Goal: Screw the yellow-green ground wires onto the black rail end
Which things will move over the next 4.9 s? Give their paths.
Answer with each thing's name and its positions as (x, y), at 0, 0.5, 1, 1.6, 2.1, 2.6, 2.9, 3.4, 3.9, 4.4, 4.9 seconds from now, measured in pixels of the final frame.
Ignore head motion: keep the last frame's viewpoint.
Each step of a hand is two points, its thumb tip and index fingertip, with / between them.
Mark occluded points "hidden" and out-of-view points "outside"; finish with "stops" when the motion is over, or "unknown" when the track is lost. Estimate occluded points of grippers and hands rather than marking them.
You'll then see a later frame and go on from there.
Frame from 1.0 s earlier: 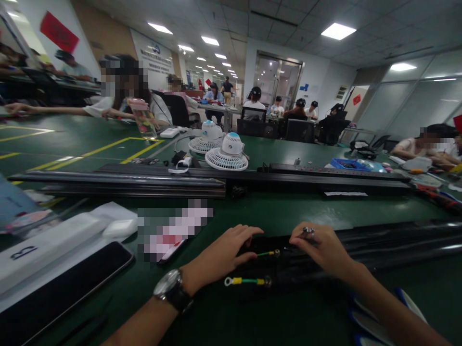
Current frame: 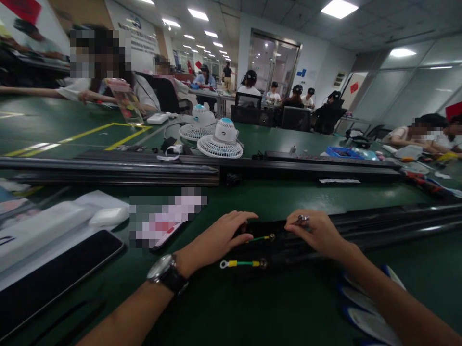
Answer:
small silver wrench: (300, 223) (299, 226) (297, 224) (315, 207) (297, 242) (292, 244) (286, 250) (281, 263) (281, 269) stops
left hand: (252, 237)/(258, 219) (253, 237)/(259, 220) (252, 236)/(259, 218) (267, 229)/(280, 223) (272, 235)/(275, 237) (274, 241)/(279, 239) (272, 242)/(275, 240) (272, 244)/(274, 243) stops
right hand: (287, 230)/(286, 232) (287, 231)/(286, 233) (286, 231)/(286, 234) (307, 208)/(305, 216) (281, 249)/(280, 254) (279, 247)/(278, 257) (272, 253)/(273, 261) (262, 273)/(270, 273) (267, 273)/(272, 277) (265, 270)/(274, 275) (272, 271)/(271, 276)

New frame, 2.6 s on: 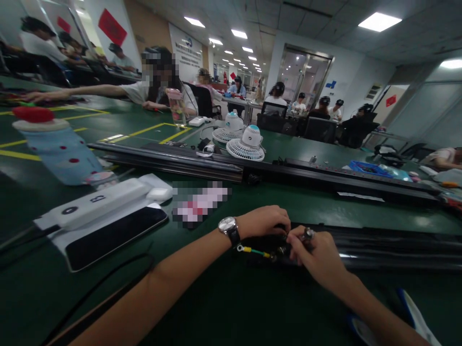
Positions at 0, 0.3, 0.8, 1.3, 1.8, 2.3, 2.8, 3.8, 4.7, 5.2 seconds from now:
small silver wrench: (302, 238) (296, 242) (290, 252) (289, 258) (289, 254) (291, 255) (292, 245) (293, 248) (295, 253) (294, 256)
left hand: (285, 235)/(290, 234) (283, 236)/(286, 235) (283, 238)/(285, 238) (284, 242)/(285, 240) (285, 241)/(286, 239) (284, 240)/(286, 238) (284, 237)/(296, 227) stops
right hand: (290, 238)/(288, 248) (282, 242)/(282, 249) (272, 256)/(279, 259) (276, 257)/(280, 263) (275, 255)/(282, 262) (281, 257)/(280, 262) (280, 249)/(284, 256) (282, 252)/(282, 256) (285, 254)/(286, 259) (284, 256)/(284, 260)

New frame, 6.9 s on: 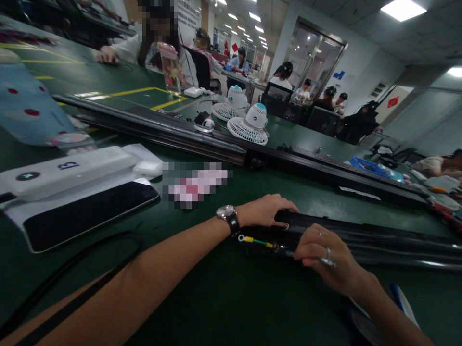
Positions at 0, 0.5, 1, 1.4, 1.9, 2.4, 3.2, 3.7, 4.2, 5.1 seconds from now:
right hand: (300, 262)/(296, 263) (298, 268)/(293, 269) (301, 263)/(295, 265) (302, 259)/(296, 262) (301, 265)/(296, 267) (302, 259)/(296, 262) (299, 264)/(296, 266) (301, 258)/(297, 262) (299, 261)/(295, 263) (302, 249)/(296, 252)

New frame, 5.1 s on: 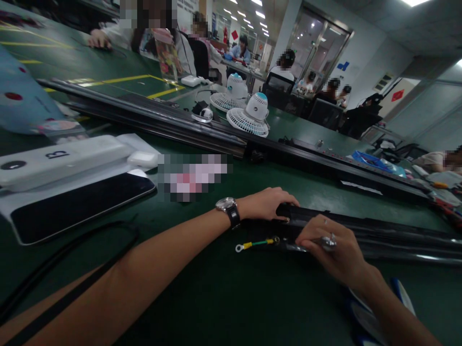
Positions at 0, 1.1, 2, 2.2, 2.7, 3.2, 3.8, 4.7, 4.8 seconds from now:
small silver wrench: (309, 244) (304, 239) (304, 246) (311, 242) (305, 238) (310, 244) (325, 228) (328, 240) (312, 248)
right hand: (302, 242)/(297, 245) (299, 242)/(295, 244) (297, 247)/(294, 250) (301, 237)/(299, 241) (299, 238)/(297, 242) (300, 240)/(298, 243) (316, 226)/(312, 229) (321, 238)/(318, 242) (306, 250)/(303, 253)

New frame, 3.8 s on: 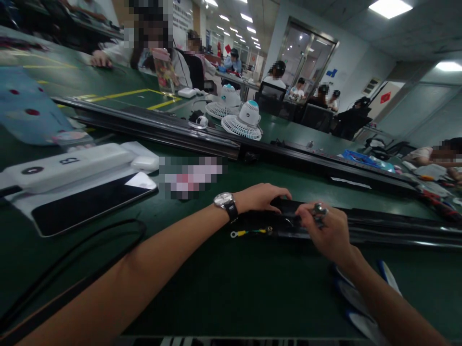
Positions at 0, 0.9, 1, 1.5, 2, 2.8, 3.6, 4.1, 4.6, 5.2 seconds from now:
small silver wrench: (309, 214) (310, 223) (297, 231) (305, 237) (317, 209) (309, 201) (313, 198) (301, 198) (296, 200) (291, 197)
left hand: (280, 215)/(292, 202) (277, 214)/(291, 199) (277, 214)/(291, 200) (277, 211)/(283, 213) (277, 212)/(281, 211) (268, 239)/(272, 234) (268, 223)/(274, 228) (269, 220)/(272, 221) (272, 224)/(271, 228) (272, 223)/(273, 226)
right hand: (301, 213)/(297, 216) (305, 222)/(301, 224) (292, 233)/(288, 235) (296, 238)/(291, 237) (312, 208)/(307, 209) (307, 197)/(305, 201) (311, 191)/(305, 197) (293, 200)/(294, 204) (288, 200)/(286, 203) (283, 197)/(281, 199)

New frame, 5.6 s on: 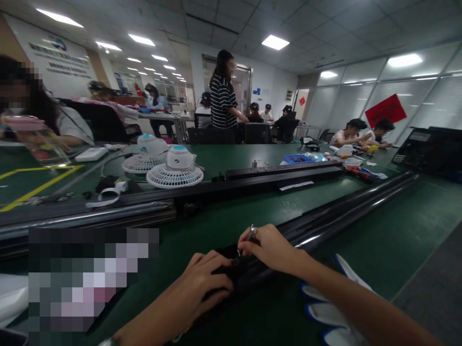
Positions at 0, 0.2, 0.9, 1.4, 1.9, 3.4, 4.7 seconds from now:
small silver wrench: (248, 239) (251, 238) (248, 250) (246, 253) (247, 253) (249, 255) (249, 250)
left hand: (225, 293)/(232, 298) (230, 297)/(231, 297) (232, 308)/(227, 303) (229, 311)/(229, 306) (227, 316)/(230, 304) (224, 311)/(235, 250) (228, 312)/(237, 249)
right hand: (239, 245)/(238, 249) (242, 243)/(243, 247) (238, 257)/(237, 261) (239, 261)/(236, 267) (237, 262)/(236, 265) (240, 259)/(239, 260) (241, 260)/(240, 261)

